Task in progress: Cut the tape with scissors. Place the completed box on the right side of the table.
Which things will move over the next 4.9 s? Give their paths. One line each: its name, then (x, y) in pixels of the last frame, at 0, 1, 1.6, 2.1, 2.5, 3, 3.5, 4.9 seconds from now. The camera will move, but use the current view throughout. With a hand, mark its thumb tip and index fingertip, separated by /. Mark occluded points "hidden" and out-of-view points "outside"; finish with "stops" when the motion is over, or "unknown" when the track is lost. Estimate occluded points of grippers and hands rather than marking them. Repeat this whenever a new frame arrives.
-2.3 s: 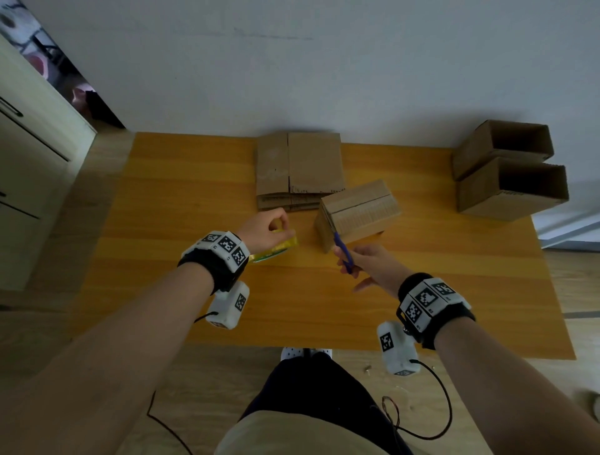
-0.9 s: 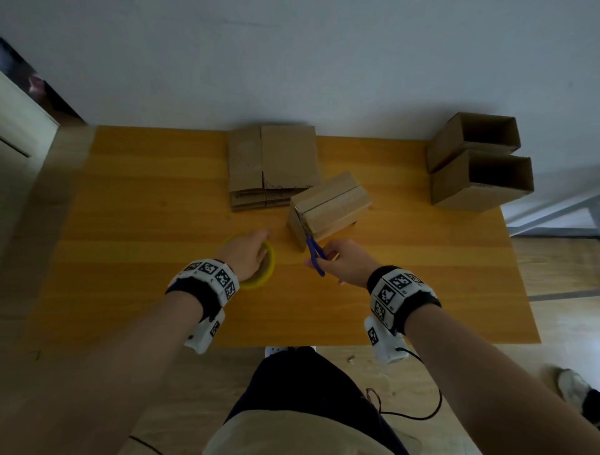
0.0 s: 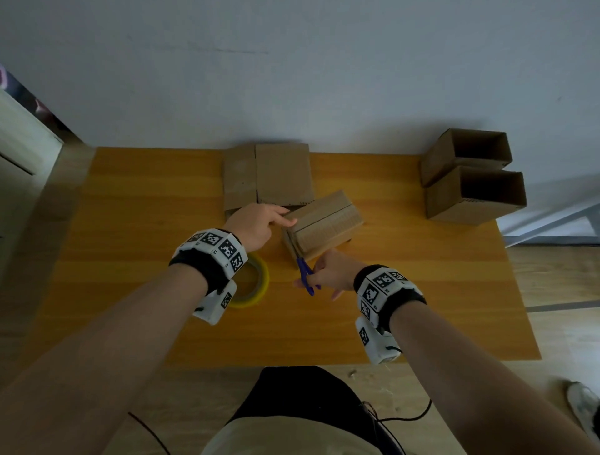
blue-handled scissors: (303, 266) (302, 283) stops
small cardboard box: (323, 225) (324, 223) (317, 223) (310, 221) (313, 221) (316, 220) (317, 222) (332, 239)
left hand: (262, 222)/(296, 220) (307, 248)/(308, 216) (290, 232)/(304, 211) (302, 230)/(298, 200) (306, 232)/(298, 201) (308, 235)/(282, 198) (311, 204)/(275, 202) (303, 210)/(310, 219)
right hand: (290, 282)/(311, 286) (319, 284)/(320, 280) (311, 284)/(309, 285) (320, 229)/(323, 203) (322, 226)/(329, 199) (327, 224)/(354, 196) (321, 207)/(345, 208) (367, 245)/(375, 234)

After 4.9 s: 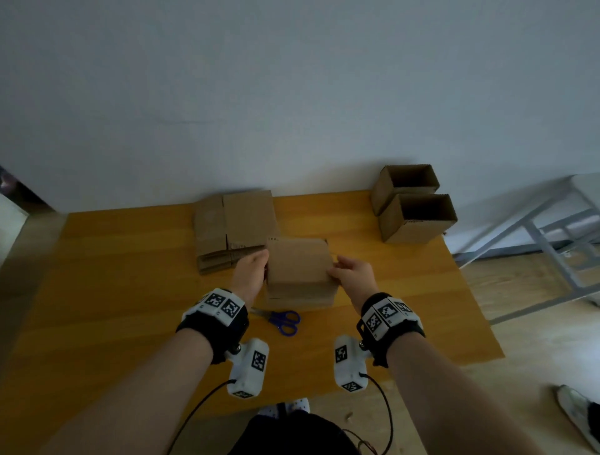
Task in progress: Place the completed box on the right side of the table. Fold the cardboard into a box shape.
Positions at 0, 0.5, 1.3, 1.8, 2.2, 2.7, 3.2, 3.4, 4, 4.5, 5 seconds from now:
small cardboard box: (300, 270) (323, 263) (339, 202) (339, 197) (344, 191) stops
small cardboard box: (236, 222) (236, 222) (236, 222) (236, 222) (236, 222) (236, 222) (237, 223) (237, 223) (250, 221) (294, 244) (308, 255)
left hand: (268, 245)/(277, 253) (296, 231)/(299, 244) (322, 193)/(319, 185) (325, 190)/(316, 182) (300, 186)/(298, 176) (216, 211)/(219, 202) (205, 235)/(197, 233) (211, 235)/(197, 233) (219, 235)/(205, 225) (259, 255)/(248, 252) (272, 262)/(261, 255)
right hand: (330, 270)/(337, 259) (354, 260)/(360, 260) (374, 189)/(377, 184) (370, 183)/(373, 176) (357, 170)/(359, 159) (281, 200)/(286, 192) (262, 222)/(277, 213) (264, 224)/(277, 216) (282, 228)/(295, 215) (331, 252)/(337, 238) (345, 260)/(346, 251)

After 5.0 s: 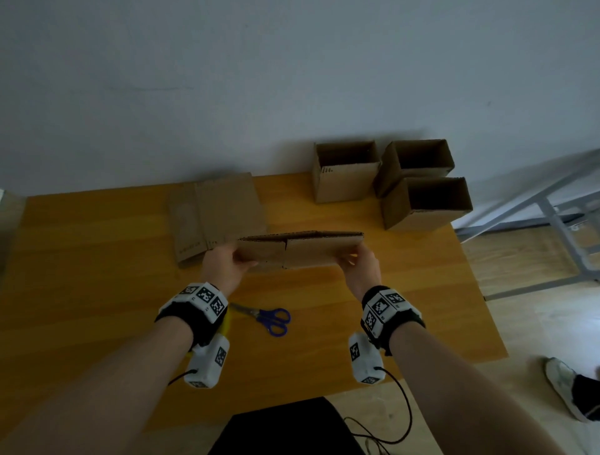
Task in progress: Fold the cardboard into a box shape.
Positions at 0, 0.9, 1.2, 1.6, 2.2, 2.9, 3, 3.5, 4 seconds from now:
small cardboard box: (299, 250) (301, 254) (299, 259) (297, 255) (298, 263) (299, 266) stops
left hand: (258, 259)/(245, 250) (265, 273)/(263, 248) (253, 251)/(260, 243) (255, 236)/(258, 232) (272, 263)/(263, 234) (269, 275)/(273, 240) (270, 274)/(277, 241) (285, 277)/(278, 248) (285, 264)/(274, 249)
right hand: (341, 256)/(343, 244) (335, 276)/(336, 259) (344, 283)/(332, 269) (337, 249)/(329, 257) (323, 258)/(328, 249) (328, 257)/(328, 248) (328, 257)/(328, 246) (331, 259)/(316, 237) (312, 257)/(306, 234)

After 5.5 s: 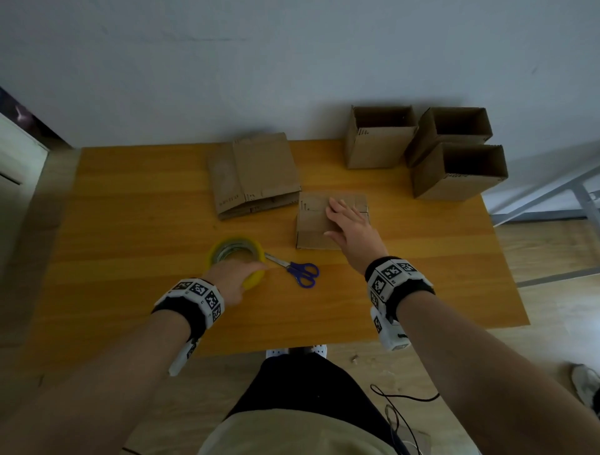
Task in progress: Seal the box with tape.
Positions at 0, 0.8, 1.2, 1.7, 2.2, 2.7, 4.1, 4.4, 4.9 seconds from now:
yellow tape roll: (236, 262) (269, 213) (290, 192) (301, 190) (307, 190) (317, 186) (304, 189) (306, 180) (319, 189)
left hand: (240, 286)/(269, 263) (282, 213)/(305, 203) (307, 190)/(329, 193) (318, 187)/(340, 191) (338, 184)/(335, 178) (348, 208)/(342, 178) (287, 189)/(287, 182) (295, 186)/(295, 190) (303, 193)/(295, 188)
right hand: (328, 228)/(328, 204) (328, 229)/(327, 203) (329, 229)/(326, 205) (335, 194)/(328, 198) (339, 198)/(333, 203) (347, 197)/(350, 204) (363, 200)/(368, 206) (365, 199)/(371, 205) (391, 210)/(392, 209)

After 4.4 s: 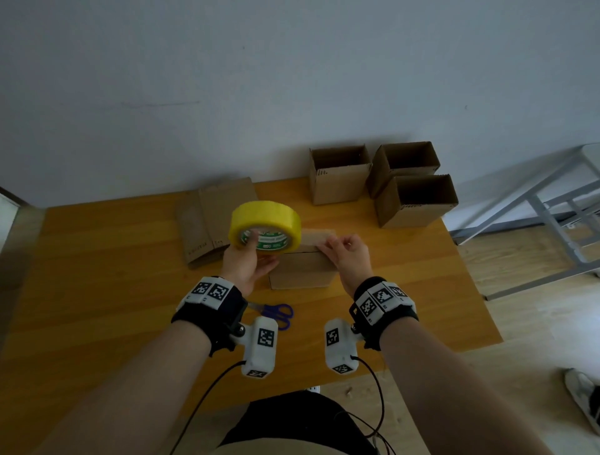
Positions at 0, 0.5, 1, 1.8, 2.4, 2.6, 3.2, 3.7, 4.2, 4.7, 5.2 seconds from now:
yellow tape roll: (265, 227) (278, 234) (281, 232) (283, 230) (284, 229) (284, 230) (282, 236) (235, 244) (227, 243) (226, 240) (228, 246)
left hand: (257, 232)/(259, 235) (267, 237)/(260, 233) (271, 235)/(267, 235) (273, 236)/(270, 235) (277, 237)/(273, 236) (276, 237)/(274, 237) (266, 238)/(260, 238) (214, 249)/(214, 236) (207, 248)/(204, 233) (206, 244)/(203, 230) (208, 251)/(206, 237)
right hand: (327, 237)/(334, 242) (354, 245)/(354, 244) (351, 250)/(354, 253) (343, 252)/(344, 261) (343, 258)/(346, 255) (330, 261)/(338, 227) (300, 277)/(317, 229) (300, 277)/(314, 230) (291, 286)/(301, 225) (283, 280)/(275, 228) (284, 278)/(276, 231)

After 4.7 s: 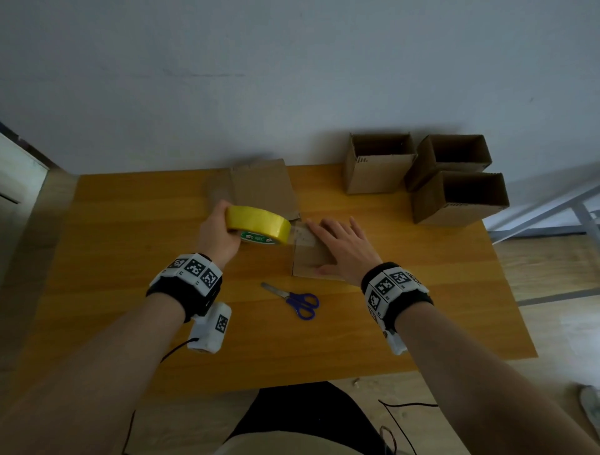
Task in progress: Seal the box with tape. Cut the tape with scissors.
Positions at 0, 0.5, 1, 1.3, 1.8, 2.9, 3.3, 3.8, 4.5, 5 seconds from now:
yellow tape roll: (258, 225) (258, 231) (264, 240) (262, 246) (248, 268) (249, 275) (249, 278) (246, 283) (243, 279) (243, 275)
blue-handled scissors: (293, 299) (293, 299) (293, 299) (293, 299) (293, 299) (291, 297) (296, 305) (303, 323) (306, 291) (305, 284)
left hand: (238, 227)/(236, 212) (239, 234)/(237, 220) (263, 248)/(250, 233) (270, 234)/(262, 237) (271, 259)/(275, 241) (274, 266)/(277, 245) (275, 269)/(276, 253) (277, 276)/(273, 259) (275, 273)/(271, 255) (274, 270)/(272, 251)
right hand: (314, 271)/(309, 217) (315, 269)/(311, 220) (291, 269)/(294, 221) (295, 268)/(294, 227) (306, 264)/(298, 230) (301, 311)/(307, 296) (313, 315)/(317, 306) (315, 338)/(318, 340) (299, 290)/(300, 314) (299, 280)/(300, 307)

